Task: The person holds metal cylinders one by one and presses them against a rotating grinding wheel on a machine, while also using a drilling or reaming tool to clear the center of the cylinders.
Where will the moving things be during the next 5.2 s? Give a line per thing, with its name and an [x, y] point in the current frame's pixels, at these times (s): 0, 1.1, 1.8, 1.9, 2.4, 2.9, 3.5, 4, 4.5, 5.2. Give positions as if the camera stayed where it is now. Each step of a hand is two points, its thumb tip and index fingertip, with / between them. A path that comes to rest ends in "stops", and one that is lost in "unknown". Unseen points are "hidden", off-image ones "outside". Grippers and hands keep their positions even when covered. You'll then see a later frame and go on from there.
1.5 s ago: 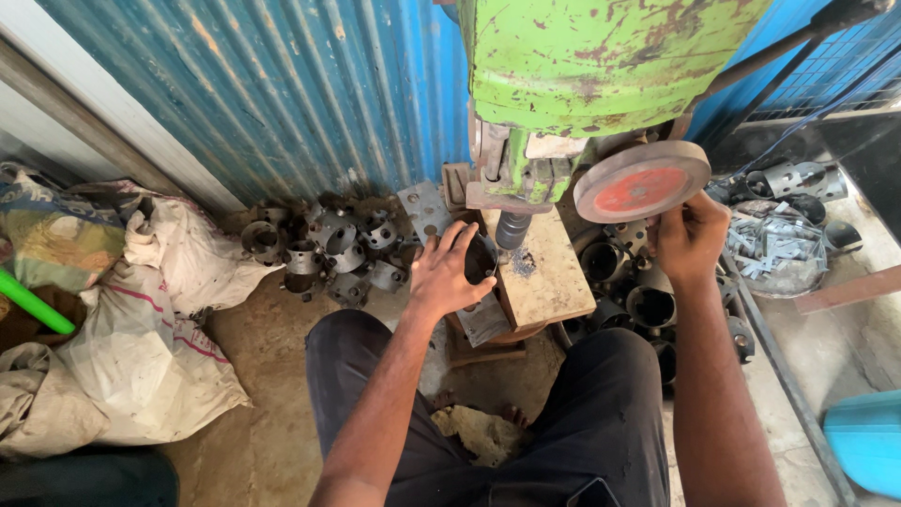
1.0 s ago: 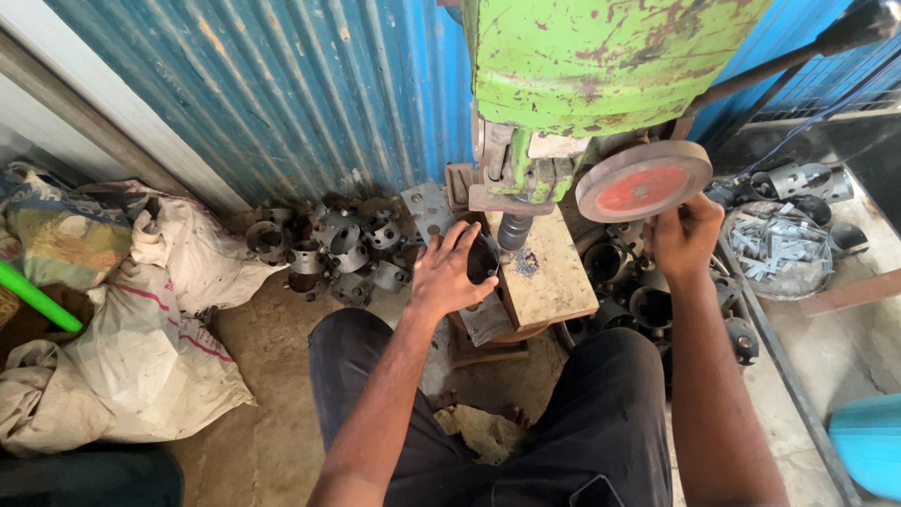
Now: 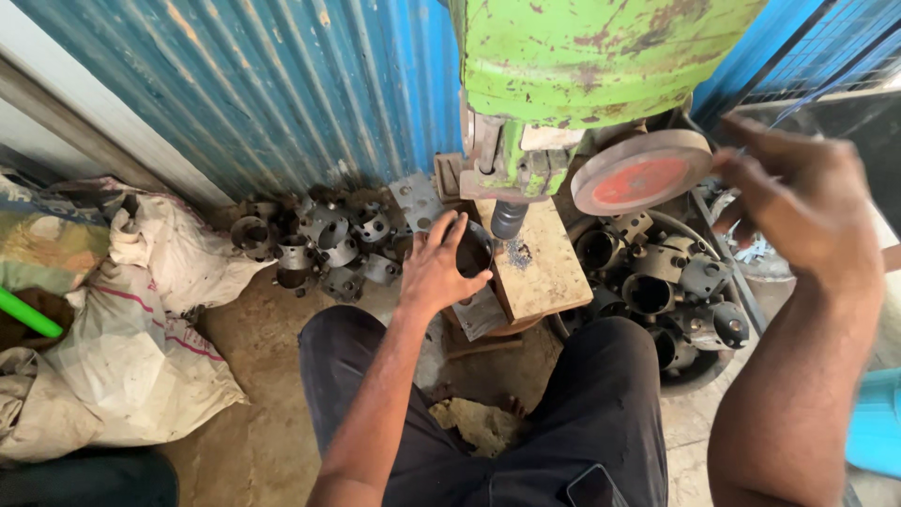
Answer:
black spoked drill press feed lever: [715, 145] [710, 131] [786, 22] [786, 24] [788, 25] [774, 36] [789, 23] [771, 29] [772, 52] [746, 112]
left hand: [485, 280]/[461, 215] [487, 279]/[464, 214] [485, 278]/[465, 216] [485, 278]/[465, 214] [486, 278]/[466, 214] [487, 281]/[467, 217] [479, 272]/[460, 206] [482, 274]/[463, 211] [483, 275]/[464, 209] [488, 277]/[442, 206]
right hand: [725, 157]/[717, 129] [688, 187]/[663, 164] [667, 185]/[652, 192] [667, 185]/[653, 193] [668, 180]/[654, 188] [664, 180]/[651, 192] [664, 175]/[652, 181] [661, 173]/[648, 186] [654, 182]/[641, 186] [835, 26]/[797, 51]

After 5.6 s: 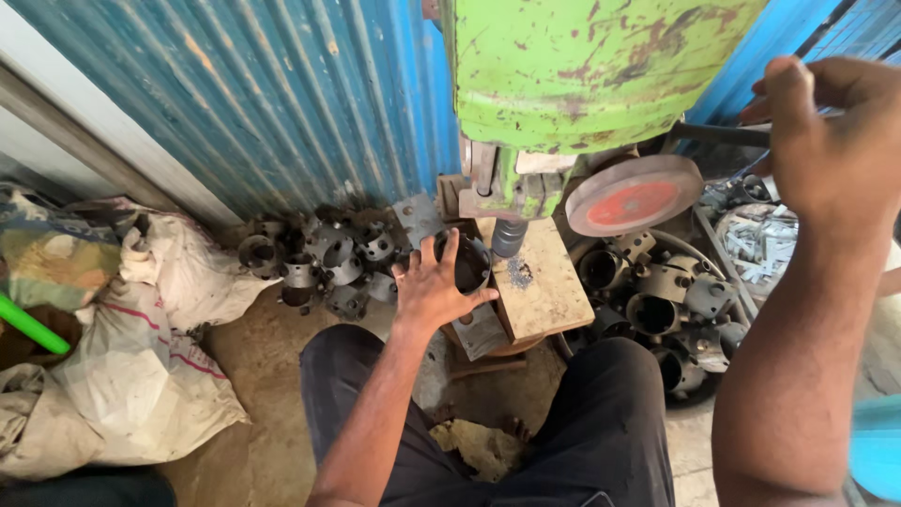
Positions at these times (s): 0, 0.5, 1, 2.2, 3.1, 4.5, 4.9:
black spoked drill press feed lever: [729, 137] [704, 162] [685, 147] [751, 58] stops
left hand: [492, 297]/[456, 235] [480, 300]/[462, 232] [479, 302]/[461, 233] [480, 299]/[459, 231] [481, 298]/[458, 233] [471, 301]/[452, 226] [472, 300]/[452, 227]
right hand: [782, 63]/[764, 90] [715, 179]/[709, 150] [692, 201]/[669, 185] [655, 208]/[641, 206] [671, 193]/[645, 232] stops

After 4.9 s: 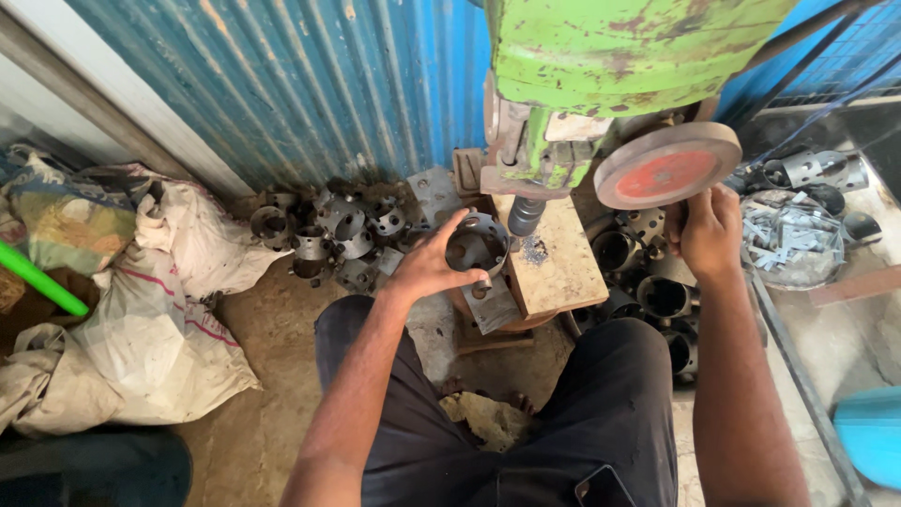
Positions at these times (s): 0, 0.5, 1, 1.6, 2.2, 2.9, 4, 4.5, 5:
black spoked drill press feed lever: [791, 38] [786, 38] [778, 47] [752, 152] [772, 110] [738, 131] [703, 107] [820, 20] [804, 28]
left hand: [484, 281]/[466, 207] [484, 281]/[464, 208] [483, 282]/[465, 209] [507, 276]/[444, 227] [499, 283]/[475, 220] [496, 283]/[472, 215] stops
right hand: [696, 172]/[667, 210] [695, 172]/[670, 206] [689, 175]/[662, 199] [814, 149]/[794, 135] [858, 36]/[836, 43] [776, 140]/[767, 124] [701, 191]/[683, 184] [676, 190]/[653, 192] [695, 172]/[666, 206]

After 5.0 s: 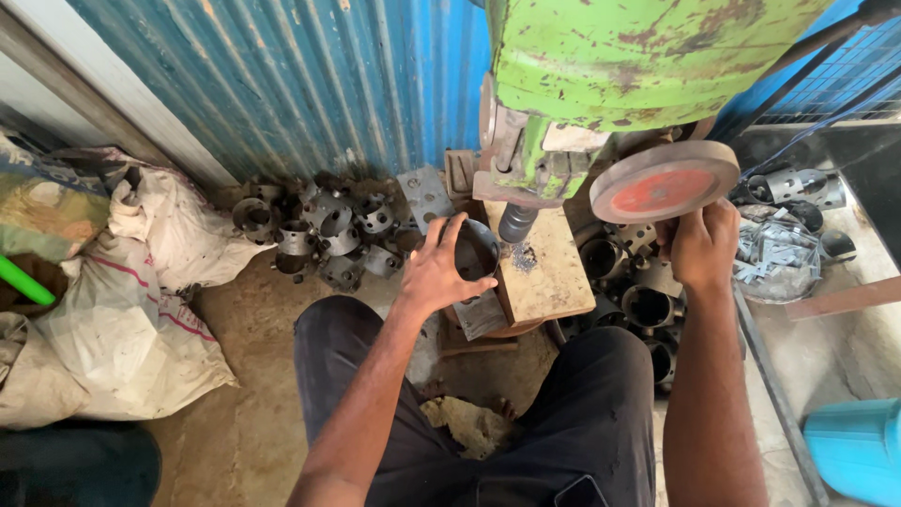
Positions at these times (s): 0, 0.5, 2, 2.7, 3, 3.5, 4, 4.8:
dark metal cylinder with side bosses: [473, 249] [472, 249] [468, 252] [474, 250] [474, 249] [474, 249] [474, 246] [453, 230]
black spoked drill press feed lever: [807, 48] [797, 54] [772, 71] [792, 68] [789, 70] [710, 130] [782, 85] [752, 125]
left hand: [489, 285]/[460, 214] [487, 283]/[460, 212] [480, 255]/[460, 215] [484, 285]/[460, 208] [483, 285]/[460, 207] [482, 284]/[462, 208] [479, 281]/[462, 205] [435, 267]/[476, 201]
right hand: [690, 187]/[660, 219] [691, 184]/[660, 214] [698, 182]/[658, 212] [695, 187]/[659, 214] [695, 183]/[657, 209] [695, 185]/[671, 203] [675, 185]/[652, 200] [826, 105]/[794, 106]

